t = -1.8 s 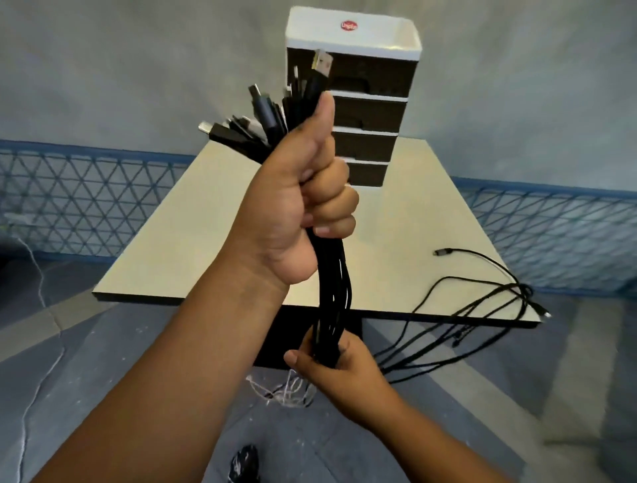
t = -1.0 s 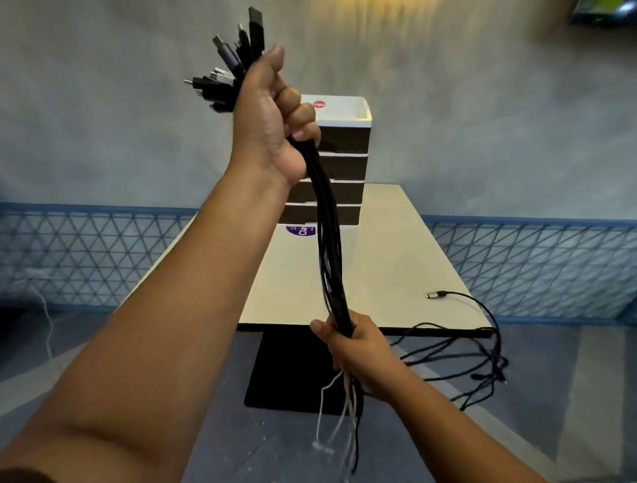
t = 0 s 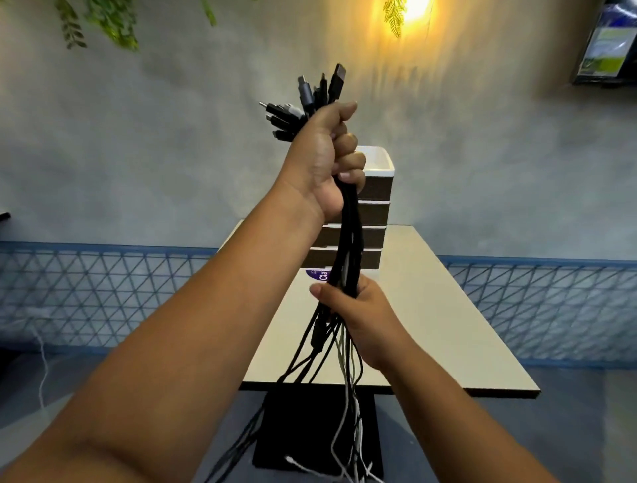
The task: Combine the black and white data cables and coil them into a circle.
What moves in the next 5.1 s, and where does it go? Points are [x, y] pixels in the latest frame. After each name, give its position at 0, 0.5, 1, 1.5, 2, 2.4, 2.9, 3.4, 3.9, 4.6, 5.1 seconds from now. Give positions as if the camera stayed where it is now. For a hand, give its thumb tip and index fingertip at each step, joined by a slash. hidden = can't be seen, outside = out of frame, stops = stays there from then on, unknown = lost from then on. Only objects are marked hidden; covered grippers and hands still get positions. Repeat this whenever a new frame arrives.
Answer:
bundle of black and white data cables: [345, 269] [330, 264] [353, 257] [345, 233] [352, 264] [361, 219] [328, 218] [331, 204] [340, 216] [341, 210] [330, 220]
left hand: [358, 113]/[325, 141] [306, 75]/[283, 101] [324, 93]/[301, 112] [227, 201]/[220, 205] [294, 185]/[389, 226] [393, 191]/[410, 226] [301, 128]/[282, 143] [288, 90]/[271, 98] [297, 122]/[281, 129] [315, 115]/[297, 120] [292, 129]/[278, 134]
right hand: [309, 290]/[326, 294] [338, 373]/[353, 366] [325, 306]/[343, 317] [362, 274]/[407, 283] [334, 209]/[366, 216] [353, 249]/[376, 255] [340, 280]/[342, 273] [355, 337]/[352, 340] [373, 381]/[389, 393] [336, 292]/[345, 277] [379, 305]/[373, 299]

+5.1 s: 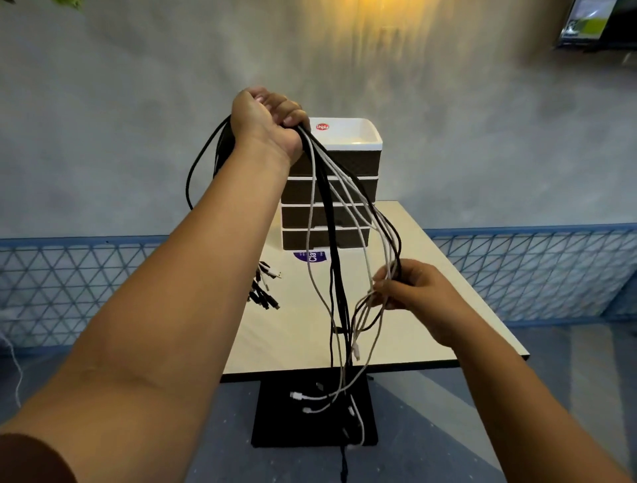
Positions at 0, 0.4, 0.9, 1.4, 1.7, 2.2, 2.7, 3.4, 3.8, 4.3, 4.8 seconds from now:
bundle of black and white data cables: [326, 199] [325, 201] [324, 198] [317, 198] [310, 199] [308, 198] [323, 200] [319, 195] [319, 201] [306, 196] [329, 197]
left hand: [279, 96]/[263, 102] [282, 99]/[266, 105] [282, 98]/[266, 102] [264, 94]/[250, 103] [258, 97]/[243, 103] [260, 97]/[244, 104] [280, 93]/[265, 100] [271, 84]/[254, 84] [272, 96]/[257, 96] [257, 85]/[243, 85] [286, 79]/[270, 79]
right hand: [380, 287]/[374, 281] [386, 309]/[384, 305] [383, 330]/[382, 331] [393, 290]/[390, 294] [393, 311]/[396, 312] [380, 372]/[383, 356] [358, 251]/[346, 250] [384, 303]/[378, 321] [439, 237]/[416, 246] [412, 330]/[427, 357] [332, 314]/[331, 319]

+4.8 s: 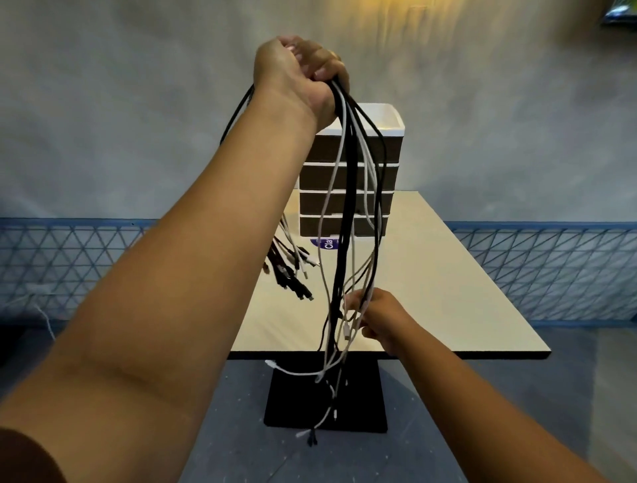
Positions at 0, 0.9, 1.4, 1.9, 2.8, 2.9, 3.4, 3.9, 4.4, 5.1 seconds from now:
bundle of black and white data cables: [348, 179] [340, 181] [348, 174] [340, 169] [353, 188] [361, 191] [358, 194] [367, 192] [366, 165] [381, 136]
left hand: [309, 55]/[294, 53] [298, 58]/[285, 56] [312, 53]/[296, 46] [295, 38]/[279, 36] [307, 75]/[295, 70] [316, 83]/[307, 76] [310, 87]/[297, 84] [336, 126]/[328, 127] [320, 139]/[336, 135] [378, 182]/[361, 151]
right hand: [346, 299]/[346, 304] [433, 274]/[428, 299] [372, 226]/[361, 209] [346, 311]/[349, 313] [356, 216]/[340, 205] [358, 193]/[344, 185] [350, 301]/[344, 283] [355, 207]/[353, 206] [357, 172]/[368, 184] [374, 139]/[382, 155]

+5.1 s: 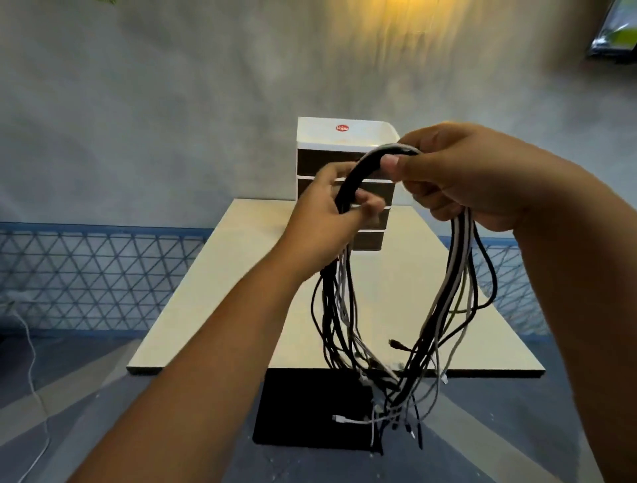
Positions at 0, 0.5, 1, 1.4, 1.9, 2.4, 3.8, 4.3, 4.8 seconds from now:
bundle of black and white data cables: [388, 159] [416, 164] [433, 234] [383, 265] [420, 298] [381, 254] [372, 326] [364, 329] [348, 290]
left hand: [383, 203]/[366, 172] [355, 276]/[346, 288] [302, 307]/[284, 319] [274, 222]/[256, 244] [418, 260]/[390, 275] [333, 134]/[324, 160] [374, 293]/[374, 322] [380, 321]/[370, 320] [356, 228]/[349, 247]
right hand: [382, 162]/[390, 178] [432, 154]/[450, 167] [481, 227]/[496, 241] [441, 321]/[443, 327] [396, 301]/[390, 240] [345, 367]/[354, 379] [351, 326]/[364, 286] [381, 306]/[383, 270] [402, 296]/[402, 290]

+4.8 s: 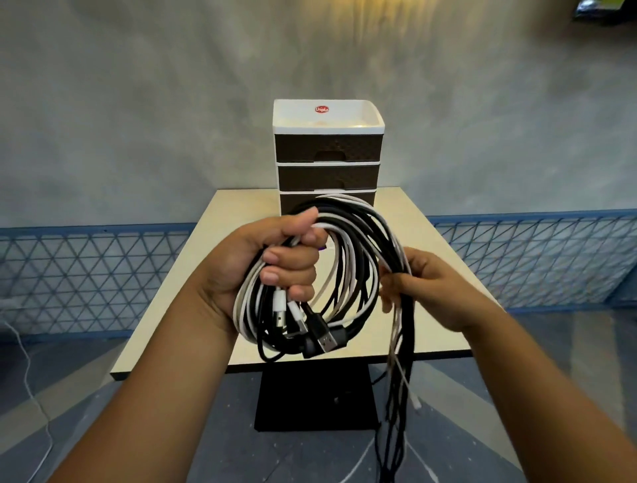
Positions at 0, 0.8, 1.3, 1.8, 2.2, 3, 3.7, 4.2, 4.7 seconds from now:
bundle of black and white data cables: [323, 284] [295, 240] [282, 268] [303, 335] [328, 350] [329, 341] [319, 284] [275, 236] [279, 246]
left hand: [324, 219]/[317, 241] [267, 174]/[270, 198] [306, 223]/[299, 228] [324, 261]/[345, 300] [341, 351]/[339, 342] [322, 337]/[324, 332] [309, 260]/[295, 258] [256, 217]/[245, 209] [266, 232]/[252, 224]
right hand: [383, 285]/[382, 279] [328, 344]/[337, 348] [305, 343]/[327, 343] [297, 335]/[301, 321] [314, 329]/[329, 297] [342, 305]/[328, 294] [359, 283]/[334, 265] [363, 300]/[350, 296] [377, 273]/[374, 270]

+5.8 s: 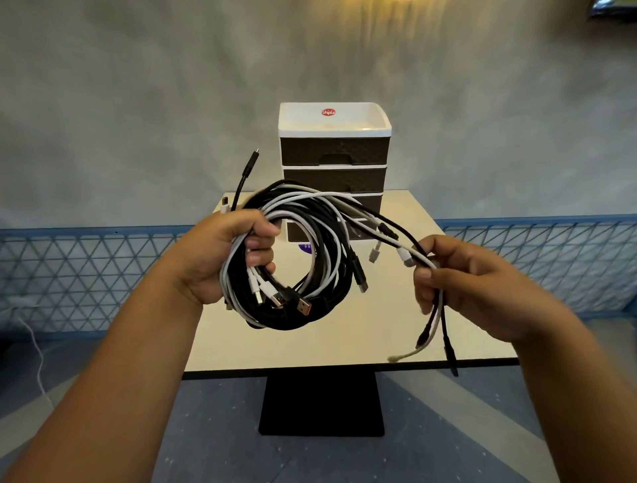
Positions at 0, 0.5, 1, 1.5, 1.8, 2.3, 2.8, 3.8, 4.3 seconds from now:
bundle of black and white data cables: [291, 255] [291, 262] [297, 278] [288, 271] [323, 287] [338, 288] [338, 294] [337, 287] [328, 285]
left hand: [275, 237]/[261, 236] [276, 241]/[258, 242] [289, 254]/[277, 254] [273, 245]/[256, 242] [310, 267]/[286, 260] [338, 268]/[343, 267] [337, 273]/[350, 271] [338, 265]/[339, 256] [327, 262]/[327, 263]
right hand: [415, 282]/[404, 270] [406, 258]/[400, 256] [393, 258]/[393, 283] [418, 279]/[409, 281] [416, 246]/[406, 242] [400, 261]/[378, 246] [416, 282]/[388, 264] [333, 279]/[343, 274] [339, 276]/[348, 267]

